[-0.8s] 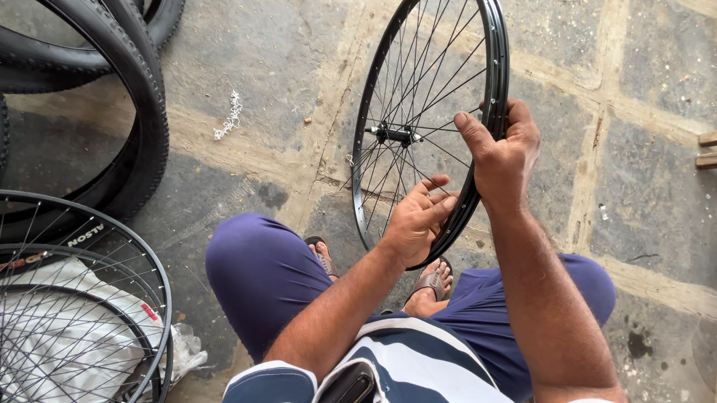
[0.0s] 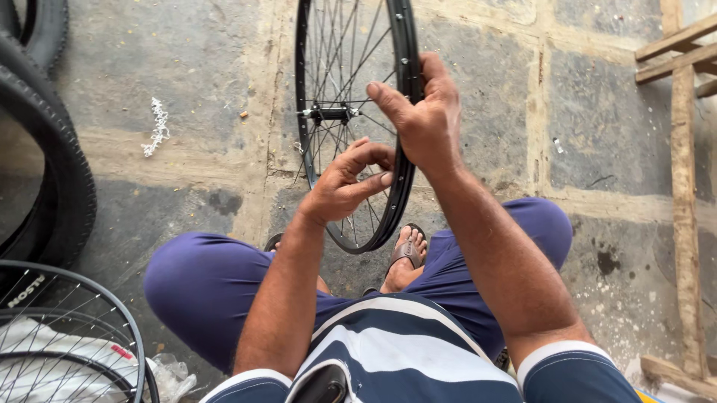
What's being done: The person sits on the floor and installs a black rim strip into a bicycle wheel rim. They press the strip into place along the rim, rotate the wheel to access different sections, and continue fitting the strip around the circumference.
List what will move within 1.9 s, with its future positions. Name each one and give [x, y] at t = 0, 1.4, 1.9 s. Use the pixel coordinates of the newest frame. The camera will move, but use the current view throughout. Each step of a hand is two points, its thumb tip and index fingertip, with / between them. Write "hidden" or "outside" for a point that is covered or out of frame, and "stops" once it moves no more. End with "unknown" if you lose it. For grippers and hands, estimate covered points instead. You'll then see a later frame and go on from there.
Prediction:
left hand: [394, 177]/[399, 169] [478, 204]/[485, 190] [509, 207]/[518, 164]
right hand: [375, 86]/[401, 80] [356, 84]/[386, 72] [365, 85]/[390, 70]

